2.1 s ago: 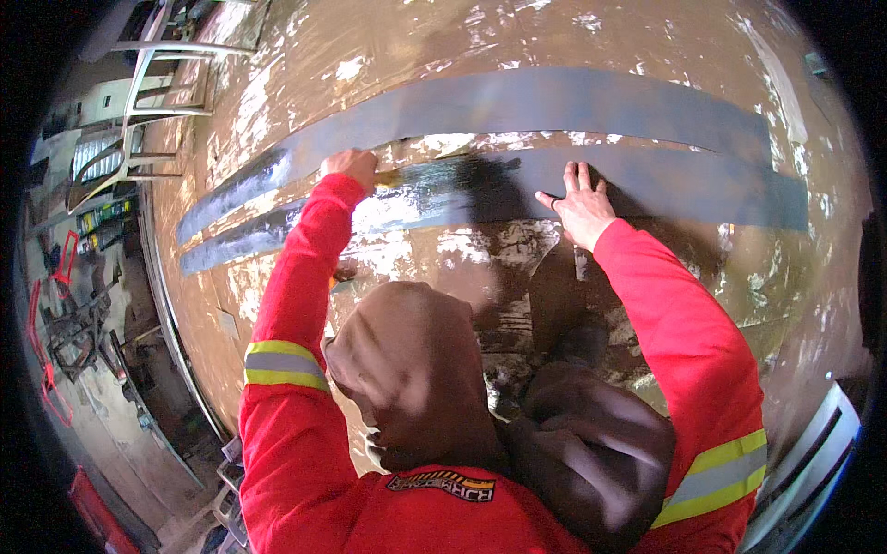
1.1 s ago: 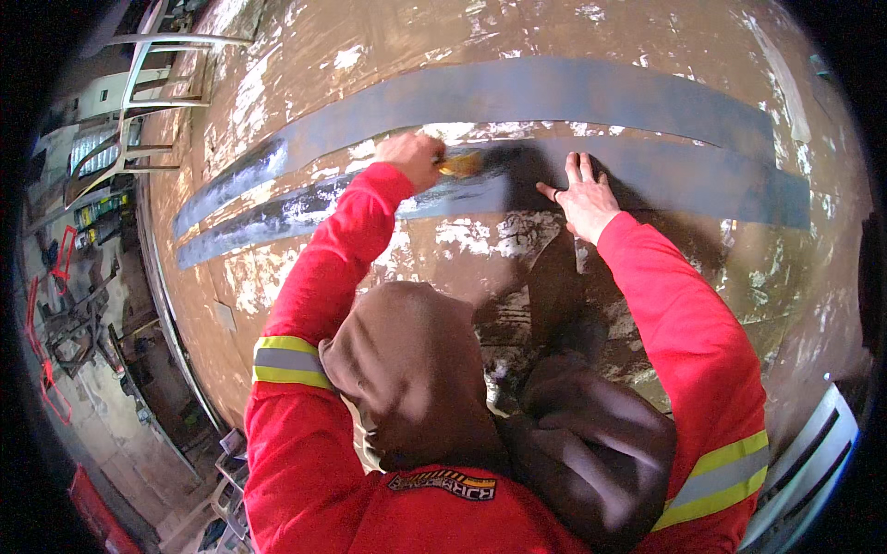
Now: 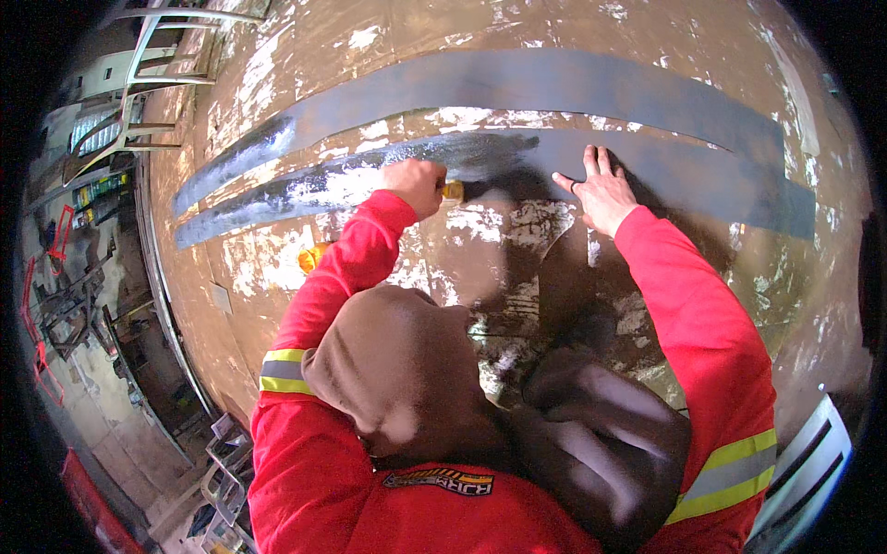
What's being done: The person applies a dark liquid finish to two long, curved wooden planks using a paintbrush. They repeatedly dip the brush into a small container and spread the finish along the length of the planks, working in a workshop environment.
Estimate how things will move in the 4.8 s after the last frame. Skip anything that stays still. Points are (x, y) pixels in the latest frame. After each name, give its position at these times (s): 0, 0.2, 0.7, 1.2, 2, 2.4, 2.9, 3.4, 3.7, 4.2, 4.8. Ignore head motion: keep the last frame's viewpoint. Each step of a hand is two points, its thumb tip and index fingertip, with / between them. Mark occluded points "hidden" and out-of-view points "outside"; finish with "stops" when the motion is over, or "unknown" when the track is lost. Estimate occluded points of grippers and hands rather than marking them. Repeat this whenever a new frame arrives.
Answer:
yellow paintbrush: (452, 190) (419, 191) (278, 282) (299, 261) (315, 266) (306, 278) (298, 278) (317, 285) (317, 279) (321, 294) (322, 297)
small yellow cup with black strip: (312, 258) (312, 258) (312, 258) (312, 258) (312, 258) (312, 258) (312, 258) (312, 258) (268, 292) (265, 298) (289, 292)
left hand: (431, 188)/(431, 185) (397, 195)/(396, 190) (262, 295)/(262, 290) (287, 273)/(290, 271) (303, 277)/(300, 274) (295, 292)/(292, 290) (290, 301)/(289, 300) (320, 309)/(315, 304) (320, 308)/(323, 303) (327, 318)/(327, 311) (328, 322)/(330, 315)
right hand: (586, 210)/(559, 175) (584, 208)/(556, 172) (593, 201)/(567, 171) (624, 204)/(584, 167) (629, 210)/(594, 169) (620, 198)/(591, 160) (361, 204)/(342, 201) (351, 231)/(325, 230) (357, 246)/(333, 236) (346, 262)/(323, 239) (346, 278)/(327, 247)

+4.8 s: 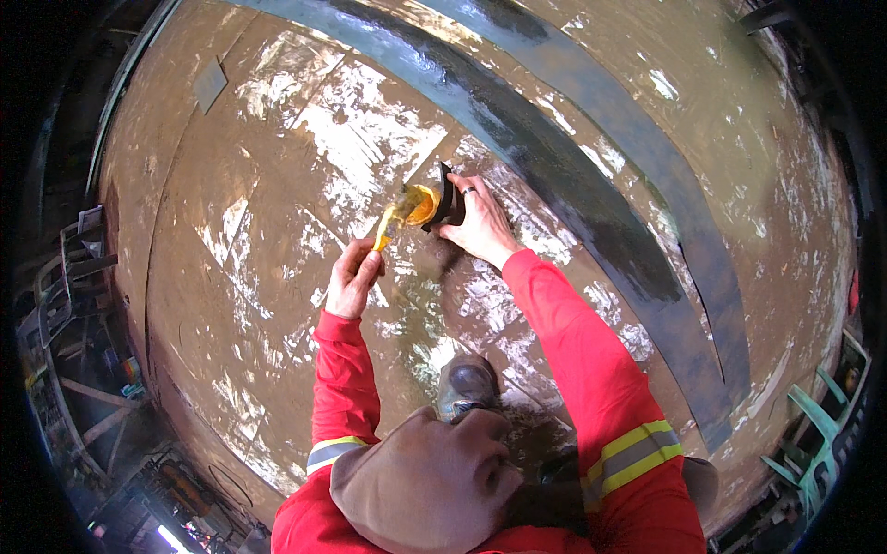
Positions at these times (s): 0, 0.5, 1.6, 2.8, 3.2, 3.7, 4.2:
yellow paintbrush: (392, 219) (388, 224) (615, 272) (681, 328) (679, 337) (674, 344) (614, 265)
left hand: (376, 254)/(379, 245) (380, 256)/(376, 246) (571, 303)/(573, 278) (682, 313)/(679, 305) (677, 326)/(675, 317) (677, 334)/(673, 328) (617, 253)/(611, 246)
right hand: (441, 228)/(454, 177) (553, 293)/(553, 245) (667, 393)/(671, 365) (663, 389)/(674, 360) (661, 391)/(673, 367) stops

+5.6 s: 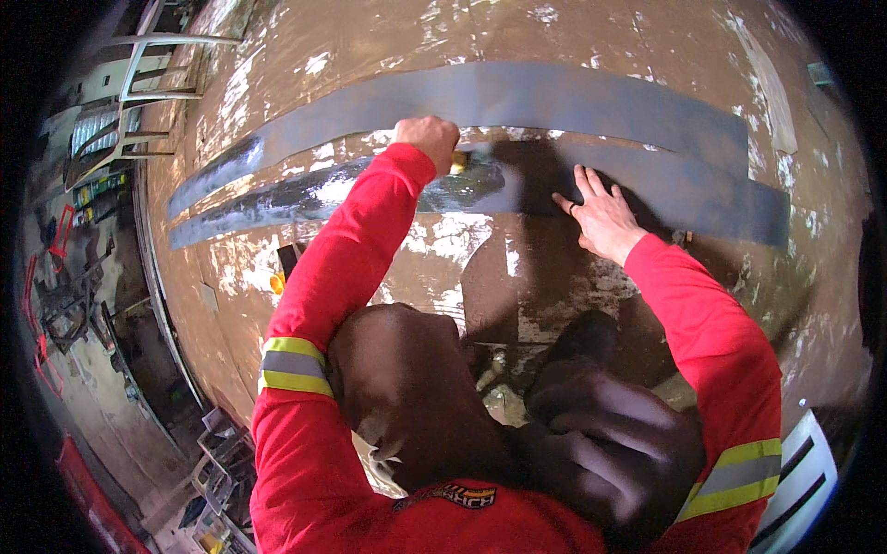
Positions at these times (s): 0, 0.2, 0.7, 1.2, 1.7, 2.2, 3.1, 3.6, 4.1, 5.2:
yellow paintbrush: (457, 162) (426, 154) (528, 161) (487, 184) (431, 196) (475, 189) (414, 156) (376, 181) (261, 294) (313, 277)
left hand: (440, 152)/(441, 147) (409, 148)/(409, 144) (497, 155)/(500, 149) (464, 179)/(469, 173) (415, 190)/(421, 185) (450, 184)/(454, 178) (404, 149)/(407, 146) (351, 193)/(351, 180) (251, 299)/(251, 299) (303, 284)/(300, 281)
right hand: (588, 241)/(562, 195) (589, 242)/(560, 196) (589, 241)/(565, 199) (596, 236)/(578, 206) (614, 221)/(599, 194) (614, 221)/(597, 191) (619, 225)/(605, 195) (621, 223)/(601, 190) (633, 208)/(617, 174) (405, 286)/(387, 255)

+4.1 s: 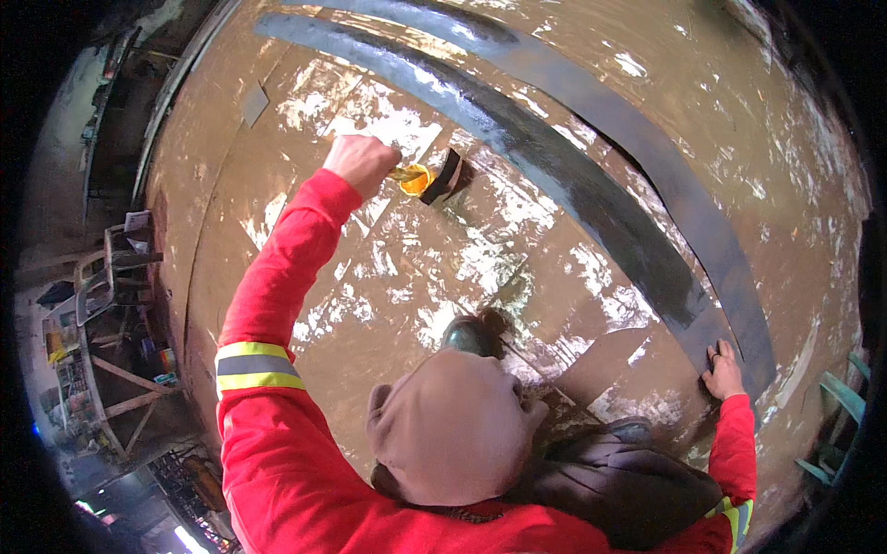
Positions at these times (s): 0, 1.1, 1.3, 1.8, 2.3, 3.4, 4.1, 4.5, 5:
yellow paintbrush: (401, 175) (483, 219) (499, 240) (467, 218) (430, 157) (580, 95) (579, 92) (556, 69) (523, 38)
small yellow cup with black strip: (416, 180) (416, 180) (514, 242) (504, 237) stops
left hand: (381, 167)/(381, 167) (462, 214)/(462, 208) (481, 231)/(480, 224) (436, 215)/(435, 207) (381, 167)/(381, 164) (559, 80)/(560, 79) (569, 79)/(561, 69) (550, 61)/(544, 56) (514, 30)/(510, 29)
right hand: (707, 376)/(712, 349) (563, 309)/(570, 272) (528, 276)/(546, 242) (520, 263)/(535, 235) (642, 215)/(649, 207) (643, 199)/(652, 180) (641, 202)/(650, 179) unknown

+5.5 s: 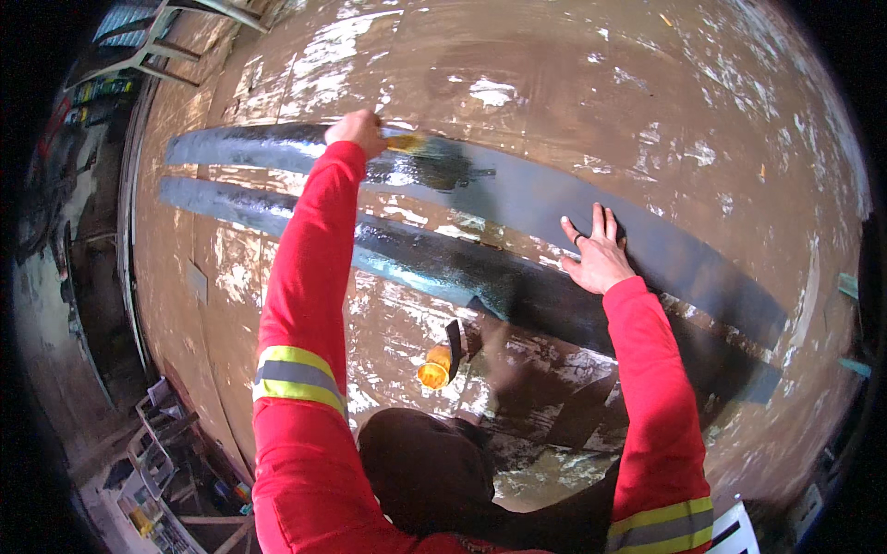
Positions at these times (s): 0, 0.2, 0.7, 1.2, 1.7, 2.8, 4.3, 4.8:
yellow paintbrush: (399, 141) (380, 151) (337, 176) (435, 174) (421, 184) (386, 141) hidden (420, 367)
left hand: (395, 136)/(377, 128) (386, 138)/(381, 133) (325, 173)/(321, 171) (411, 179)/(402, 170) (402, 185)/(397, 181) (380, 140)/(375, 140) (428, 367)/(426, 369) (408, 371)/(403, 361)

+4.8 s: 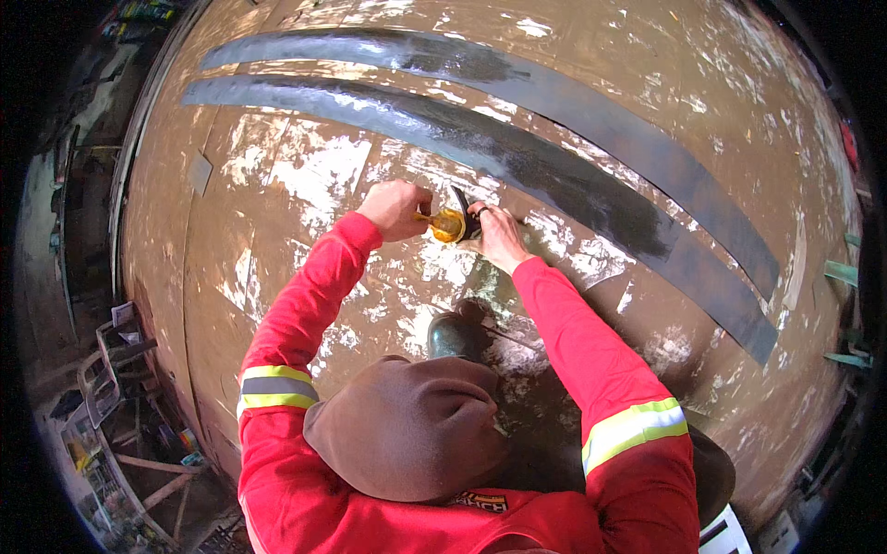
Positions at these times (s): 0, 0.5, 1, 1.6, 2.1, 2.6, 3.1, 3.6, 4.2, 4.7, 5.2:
yellow paintbrush: (437, 220) (410, 232) (322, 216) (401, 189) (602, 52) (489, 68) (530, 76) (541, 75) (596, 91) (496, 88) (443, 72)
left hand: (423, 222)/(419, 211) (381, 247)/(375, 240) (318, 256)/(317, 248) (386, 233)/(396, 230) (576, 76)/(580, 87) (483, 65)/(477, 65) (527, 68)/(520, 64) (532, 65)/(525, 58) (578, 80)/(573, 75) (484, 81)/(481, 78) (440, 70)/(433, 68)
right hand: (464, 242)/(474, 210) (467, 247)/(474, 218) (518, 212)/(531, 195) (662, 183)/(670, 171) (659, 189)/(662, 163) (666, 202)/(662, 171) stops

